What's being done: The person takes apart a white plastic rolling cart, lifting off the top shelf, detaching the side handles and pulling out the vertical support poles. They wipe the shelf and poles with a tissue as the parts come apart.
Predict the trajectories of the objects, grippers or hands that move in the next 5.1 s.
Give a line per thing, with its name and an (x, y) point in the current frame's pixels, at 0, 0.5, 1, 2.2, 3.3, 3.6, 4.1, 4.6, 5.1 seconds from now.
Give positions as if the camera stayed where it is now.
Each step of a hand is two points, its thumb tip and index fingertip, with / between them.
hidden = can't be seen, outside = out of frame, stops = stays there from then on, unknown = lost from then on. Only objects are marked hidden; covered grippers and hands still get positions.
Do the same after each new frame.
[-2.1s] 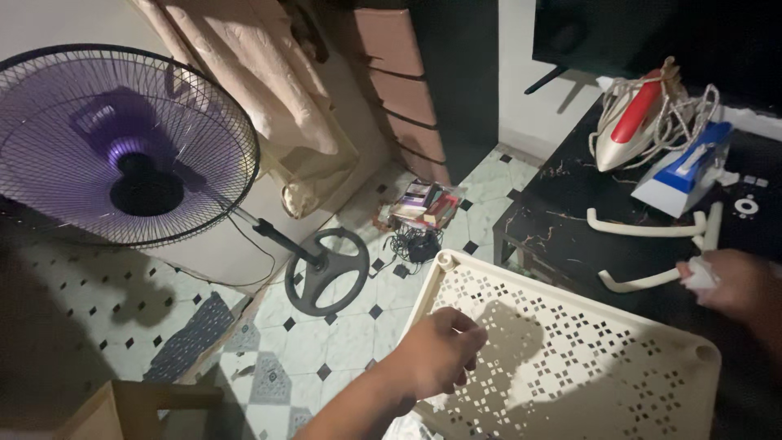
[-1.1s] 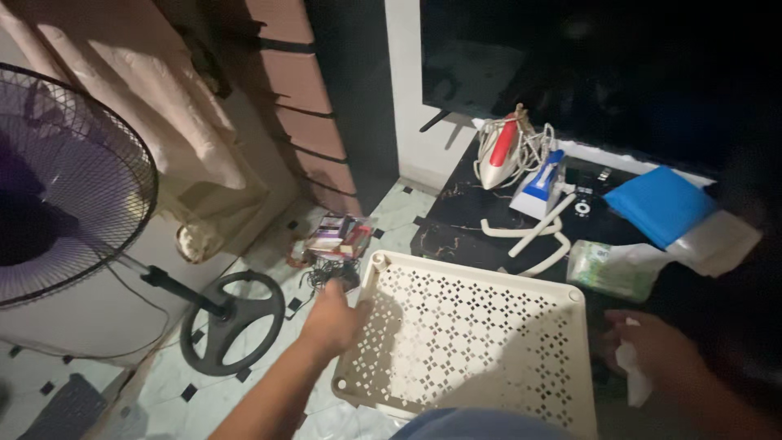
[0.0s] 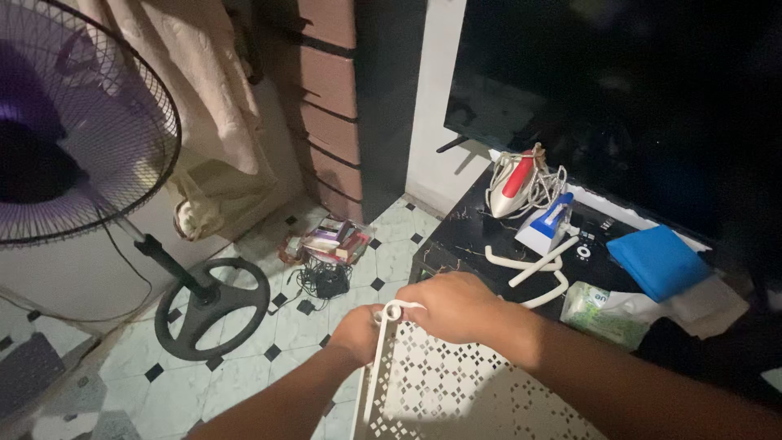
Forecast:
white perforated shelf tray: (477, 391) (467, 375) (449, 380) (441, 380) (404, 380) (355, 347) (321, 346) (340, 348) (329, 322)
crumpled white tissue: (409, 306) (608, 363) (570, 392) hidden (528, 376) (477, 308) (485, 292) (492, 278) (471, 317)
white plastic rolling cart: hidden hidden hidden hidden hidden (390, 421) (421, 397) (455, 388) (366, 357)
left hand: (398, 323)/(397, 333) (370, 303)/(366, 299) (508, 334)/(485, 317) (510, 319)/(486, 317) (470, 303)/(458, 297) (432, 284)/(437, 272) (420, 314)/(388, 293) (465, 309)/(465, 299) (437, 243)/(420, 242)
right hand: (406, 315)/(404, 310) (534, 327)/(544, 327) (539, 319)/(524, 333) (488, 333)/(481, 325) (467, 319)/(465, 299) (453, 299)/(448, 272) (412, 305)/(414, 286) (469, 285)/(466, 282) (455, 341)/(440, 314)

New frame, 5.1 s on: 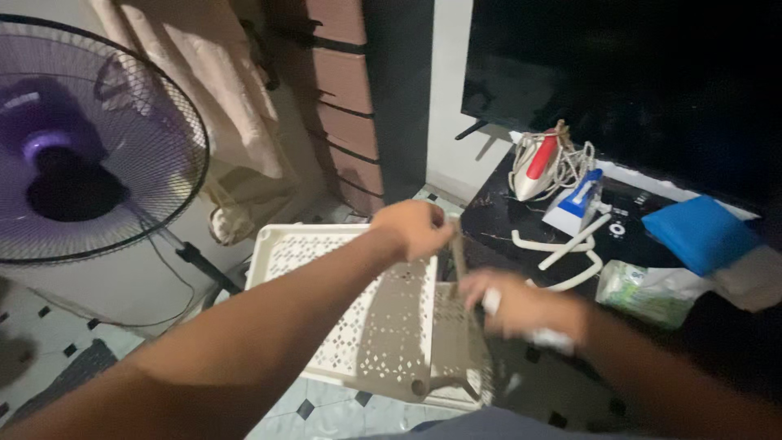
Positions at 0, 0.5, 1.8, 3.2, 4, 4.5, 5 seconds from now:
white perforated shelf tray: (354, 312) (368, 299) (270, 187) (318, 289) (367, 244) (343, 262) (417, 211)
crumpled white tissue: (495, 302) (491, 370) (508, 190) (458, 295) (416, 140) (333, 182) (553, 102)
left hand: (455, 229)/(439, 230) (450, 229)/(435, 203) (291, 46)/outside (275, 248)/(264, 202) (357, 224)/(348, 163) (346, 228)/(338, 173) (336, 228)/(323, 158)
right hand: (479, 327)/(463, 301) (445, 332)/(436, 322) (490, 194)/(511, 202) (467, 263)/(457, 264) (417, 149)/(394, 119) (369, 199)/(343, 168) (557, 70)/(531, 58)

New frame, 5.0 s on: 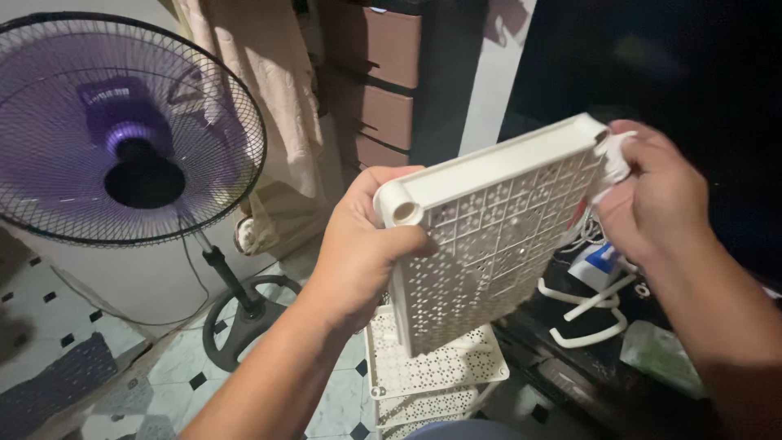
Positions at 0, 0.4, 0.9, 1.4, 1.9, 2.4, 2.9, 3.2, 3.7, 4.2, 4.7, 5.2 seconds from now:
white perforated shelf tray: (489, 238) (547, 244) (465, 260) (445, 250) (445, 267) (451, 268) (439, 278) (449, 278) (445, 270) (483, 237) (532, 227) (507, 250)
crumpled white tissue: (615, 159) (561, 156) (462, 151) (483, 172) (501, 202) (528, 195) (470, 220) (545, 214) (490, 189) (692, 136) (731, 97) (575, 131)
left hand: (425, 244)/(418, 182) (472, 250)/(459, 251) (417, 180)/(434, 215) (385, 175)/(409, 215) (344, 177)/(389, 227) (354, 173)/(382, 230) (386, 181)/(400, 237) (368, 188)/(399, 231) (335, 176)/(373, 222) (256, 148)/(317, 170) (328, 200)/(339, 212) (497, 190)/(475, 215)
right hand: (622, 133)/(597, 120) (635, 102)/(600, 122) (485, 159)/(477, 147) (484, 179)/(476, 163) (512, 202)/(501, 191) (542, 197)/(531, 189) (482, 225)/(469, 212) (544, 207)/(534, 197) (511, 187)/(497, 176) (685, 141)/(657, 128) (749, 106)/(712, 119) (628, 132)/(601, 136)

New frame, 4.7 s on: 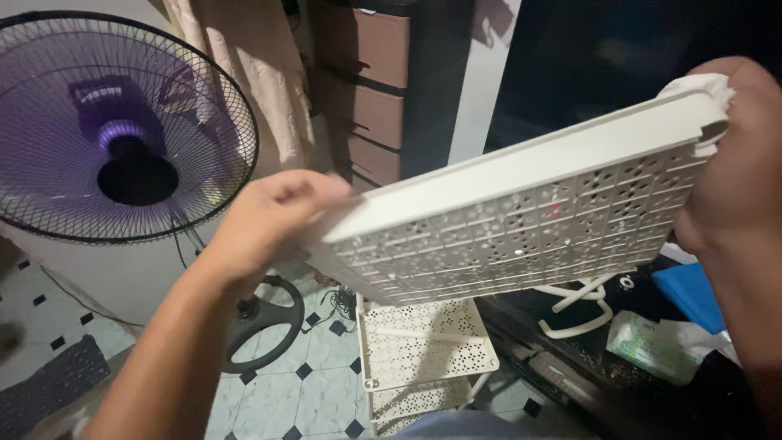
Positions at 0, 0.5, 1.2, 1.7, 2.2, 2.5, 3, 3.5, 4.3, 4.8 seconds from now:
white perforated shelf tray: (519, 214) (496, 234) (463, 251) (453, 265) (469, 296) (471, 272) (472, 255) (491, 266) (446, 244) (448, 225)
crumpled white tissue: (703, 92) (558, 121) (508, 140) (463, 165) (410, 162) (556, 114) hidden hidden (527, 192) (546, 157)
left hand: (326, 189)/(336, 202) (485, 174)/(465, 201) (388, 128)/(426, 175) (374, 148)/(414, 184) (356, 154)/(412, 180) (343, 135)/(398, 167) (318, 128)/(374, 162) (443, 164)/(437, 204) (364, 158)/(391, 197) (321, 142)/(366, 182)
right hand: (719, 100)/(686, 112) (606, 122)/(582, 125) (556, 169)/(532, 157) (495, 168)/(475, 162) (450, 178)/(432, 168) (584, 113)/(571, 100) (615, 100)/(547, 127) (502, 134)/(479, 168) (547, 183)/(532, 177) (572, 165)/(556, 159)

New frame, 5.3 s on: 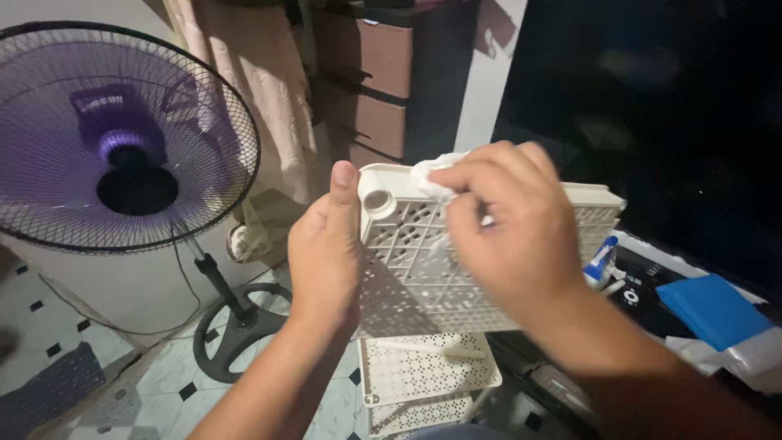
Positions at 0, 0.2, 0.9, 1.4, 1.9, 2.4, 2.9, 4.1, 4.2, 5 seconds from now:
white perforated shelf tray: (446, 257) (465, 252) (511, 229) (430, 243) (509, 256) (507, 270) (510, 269) (502, 251) (474, 215) (402, 110)
crumpled white tissue: (437, 175) (541, 155) (707, 218) (510, 327) (508, 128) (426, 115) (406, 136) (417, 242) (415, 245) (397, 270)
left hand: (343, 168)/(386, 201) (306, 165)/(369, 181) (283, 175)/(326, 178) (349, 210)/(380, 216) (397, 227)/(403, 204) (411, 228)/(420, 194) (410, 232)/(418, 197) (377, 175)/(418, 207) (345, 142)/(380, 192) (249, 49)/(307, 82)
right hand: (476, 200)/(453, 193) (578, 156)/(559, 169) (677, 159)/(626, 147) (512, 355)/(484, 326) (516, 118)/(517, 96) (443, 119)/(424, 95) (415, 136)/(406, 101) (428, 213)/(411, 203) (421, 270)/(395, 260) (415, 274)/(396, 268)

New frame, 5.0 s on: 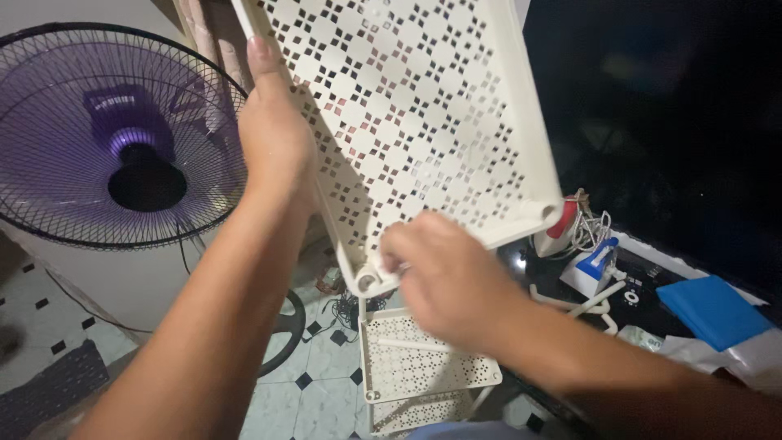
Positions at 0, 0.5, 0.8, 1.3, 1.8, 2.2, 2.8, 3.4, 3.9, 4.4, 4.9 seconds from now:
white perforated shelf tray: (403, 110) (400, 117) (402, 123) (416, 140) (420, 143) (419, 134) (425, 136) (394, 162) (413, 264) (421, 277) (423, 277)
crumpled white tissue: (397, 266) (364, 273) (368, 288) (382, 275) (376, 281) (385, 247) (387, 243) (466, 282) (478, 294) (490, 306) (508, 172)
left hand: (254, 49)/(311, 82) (271, 49)/(319, 96) (279, 56)/(318, 99) (297, 70)/(329, 124) (307, 77)/(334, 132) (304, 65)/(331, 115) (307, 59)/(342, 118) (311, 74)/(311, 115) (369, 198)/(370, 177) (387, 205)/(393, 194) (389, 208)/(397, 189)
right hand: (415, 271)/(395, 264) (357, 305)/(355, 256) (346, 316)/(358, 266) (372, 282)/(377, 266) (381, 290)/(368, 272) (395, 260)/(392, 247) (385, 252)/(387, 240) (473, 290)/(455, 289) (508, 258)/(507, 273) (502, 365)/(498, 365) (514, 205)/(503, 207)

